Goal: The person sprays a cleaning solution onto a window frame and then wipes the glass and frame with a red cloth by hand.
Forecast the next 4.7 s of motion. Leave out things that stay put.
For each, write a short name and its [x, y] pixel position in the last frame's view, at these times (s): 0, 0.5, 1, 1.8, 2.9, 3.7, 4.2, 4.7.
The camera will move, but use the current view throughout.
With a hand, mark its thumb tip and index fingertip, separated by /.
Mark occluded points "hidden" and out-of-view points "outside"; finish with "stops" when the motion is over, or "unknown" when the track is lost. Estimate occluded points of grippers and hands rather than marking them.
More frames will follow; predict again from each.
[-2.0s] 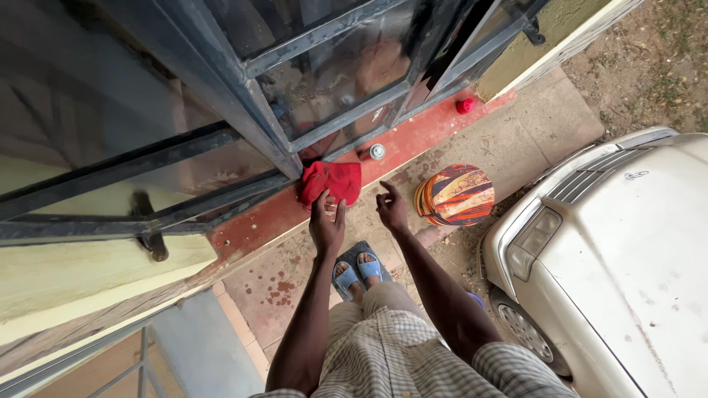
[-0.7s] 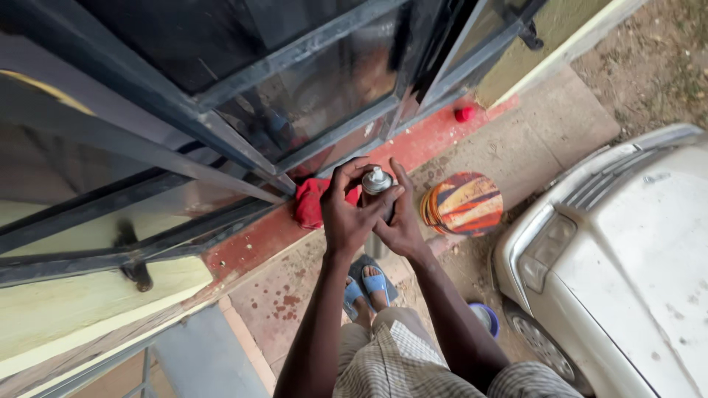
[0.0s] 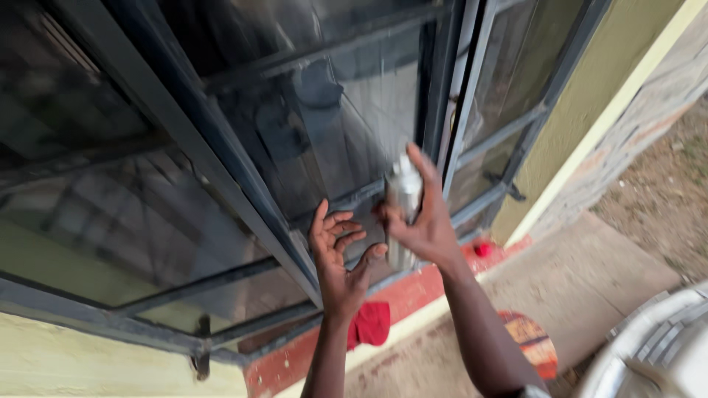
silver spray can: [403, 210] [466, 75] outside [346, 240] [413, 299] [420, 291] stops
red cloth: [368, 324] [368, 324] [368, 324] [368, 324] [368, 324] [370, 318] [386, 346] [373, 299]
left hand: [385, 247]/[326, 203] [339, 232]/[282, 191] [344, 232]/[287, 190] [321, 264]/[289, 240] [369, 324]/[360, 315] [356, 313]/[352, 312] [368, 325]/[367, 335] [353, 302]/[349, 290]
right hand: [385, 213]/[414, 153] [442, 52]/outside [360, 3]/outside [366, 234]/[362, 217] [404, 302]/[412, 289] [414, 305]/[434, 281] [408, 335]/[391, 344] [404, 293]/[397, 280]

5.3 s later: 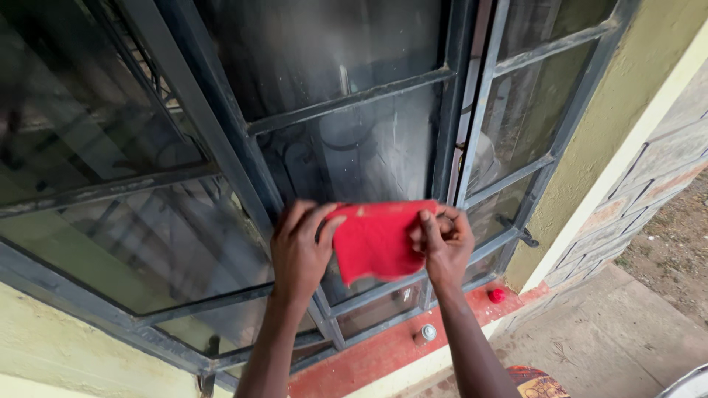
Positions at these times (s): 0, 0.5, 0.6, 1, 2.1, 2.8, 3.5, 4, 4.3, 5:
red cloth: [381, 240] [381, 142] [382, 111] [320, 48] [263, 69] [266, 104] [252, 159] [229, 110] outside outside
metal-framed glass window sash: [116, 193] [116, 193] [116, 193] [116, 193] outside outside hidden hidden hidden hidden
left hand: [342, 218]/[332, 206] [341, 114]/[331, 107] [339, 79]/[330, 70] [313, 43]/[313, 33] [175, 68]/[113, 22] [107, 288]/outside [214, 357]/[171, 332] [174, 303]/[133, 288] [231, 248]/[199, 229] [188, 209]/[141, 192]
right hand: [426, 216]/[430, 214] [406, 129]/[419, 122] [356, 131]/[368, 103] [300, 97]/[317, 47] [220, 99]/[211, 35] [204, 129]/[222, 55] [199, 167]/[196, 101] [174, 112]/[162, 35] outside outside

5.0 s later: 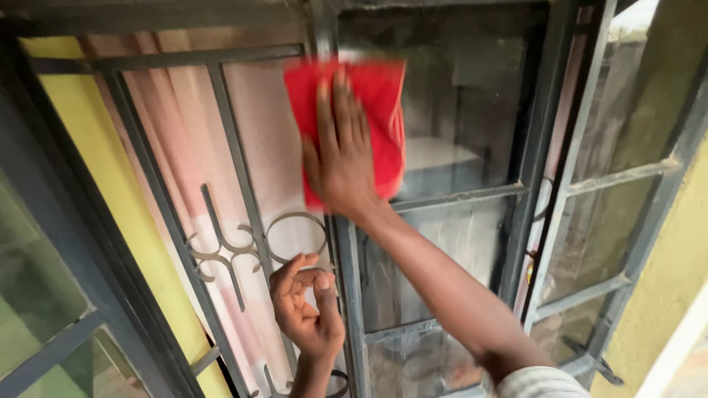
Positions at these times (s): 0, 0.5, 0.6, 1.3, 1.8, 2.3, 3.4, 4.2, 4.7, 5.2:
red cloth: [347, 133] [387, 77] [400, 73] [429, 53] [389, 69] [417, 153] [347, 119] [334, 128] [345, 240] [329, 128]
left hand: [324, 277]/[299, 257] [347, 281]/[334, 260] [342, 288]/[328, 266] [380, 234]/[368, 218] [386, 235]/[377, 217] [307, 45]/[271, 45] [305, 131]/[278, 103] [346, 125]/[305, 82] [355, 232]/[323, 203] [361, 145]/[322, 99]
right hand: [311, 130]/[327, 86] [374, 72]/[395, 40] [397, 71]/[411, 42] [401, 49]/[440, 13] [356, 67]/[388, 25] [390, 175]/[381, 139] [322, 128]/[333, 81] [410, 178]/[412, 141] [446, 186]/[449, 167] [453, 203]/[454, 185]

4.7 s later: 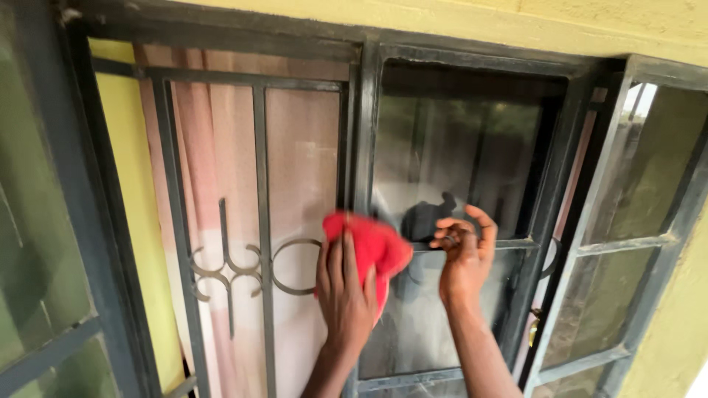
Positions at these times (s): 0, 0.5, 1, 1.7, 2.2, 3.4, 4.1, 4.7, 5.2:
red cloth: [363, 263] [367, 151] [449, 135] [490, 133] [442, 209] [404, 241] [538, 120] [556, 136] [401, 275]
left hand: [373, 256]/[347, 222] [393, 172]/[369, 122] [461, 176]/[453, 153] [396, 177]/[410, 153] [414, 221]/[414, 175] [356, 203]/[328, 142] [370, 208]/[348, 147] [375, 217]/[350, 161] [383, 223]/[362, 163]
right hand: [465, 226]/[470, 208] [470, 243]/[473, 226] [493, 249]/[496, 238] [442, 149]/[467, 120] [426, 213]/[448, 177] [373, 243]/[384, 209] [514, 96]/[559, 81] [523, 139]/[564, 110] [389, 277]/[404, 258]

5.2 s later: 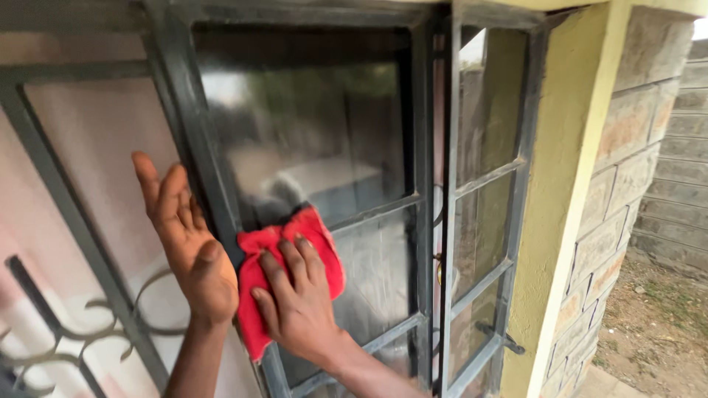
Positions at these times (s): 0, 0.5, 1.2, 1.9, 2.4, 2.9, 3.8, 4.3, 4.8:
red cloth: [288, 276] [279, 193] [267, 285] [245, 329] [164, 106] [276, 371] [367, 269] [342, 343] outside
left hand: [206, 243]/[170, 169] [174, 238]/[131, 156] [145, 227]/[114, 154] outside [33, 332]/[28, 243] [120, 317]/[109, 255] [192, 330]/[193, 283] [202, 330]/[201, 286] [205, 330]/[204, 291]
right hand: [275, 284]/[284, 257] [252, 215]/[267, 155] [225, 308]/[236, 247] [222, 334]/[202, 286] [139, 119]/[131, 49] [250, 385]/[250, 349] [344, 278]/[352, 250] [326, 360]/[324, 331] outside/[332, 384]

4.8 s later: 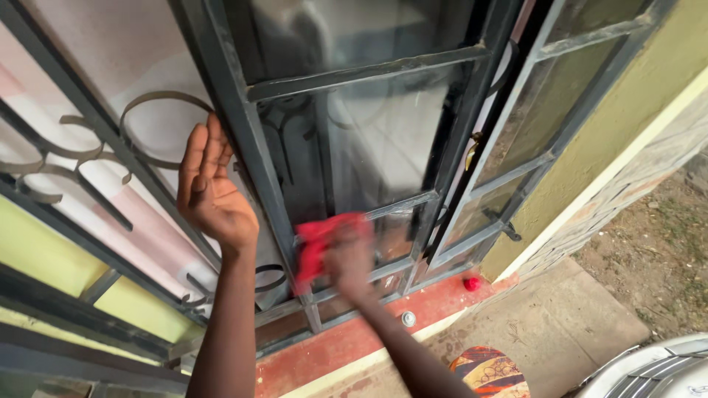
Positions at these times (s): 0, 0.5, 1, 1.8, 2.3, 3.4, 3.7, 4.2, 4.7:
red cloth: [332, 249] [321, 238] [296, 243] [278, 196] [448, 93] [441, 97] [431, 116] [434, 137] [354, 94]
left hand: [199, 172]/[197, 126] [188, 170]/[204, 125] [171, 174]/[202, 130] [169, 173]/[185, 120] [219, 166]/[207, 116] [270, 156]/[223, 125] [260, 153]/[222, 128] [258, 155]/[222, 126] [268, 144]/[220, 120]
right hand: [333, 252]/[338, 237] [310, 244]/[304, 222] [269, 251]/[274, 223] [258, 216]/[250, 186] [446, 83]/[471, 55] [439, 101]/[469, 81] [422, 119]/[459, 96] [427, 124]/[466, 104] [343, 106]/[360, 74]

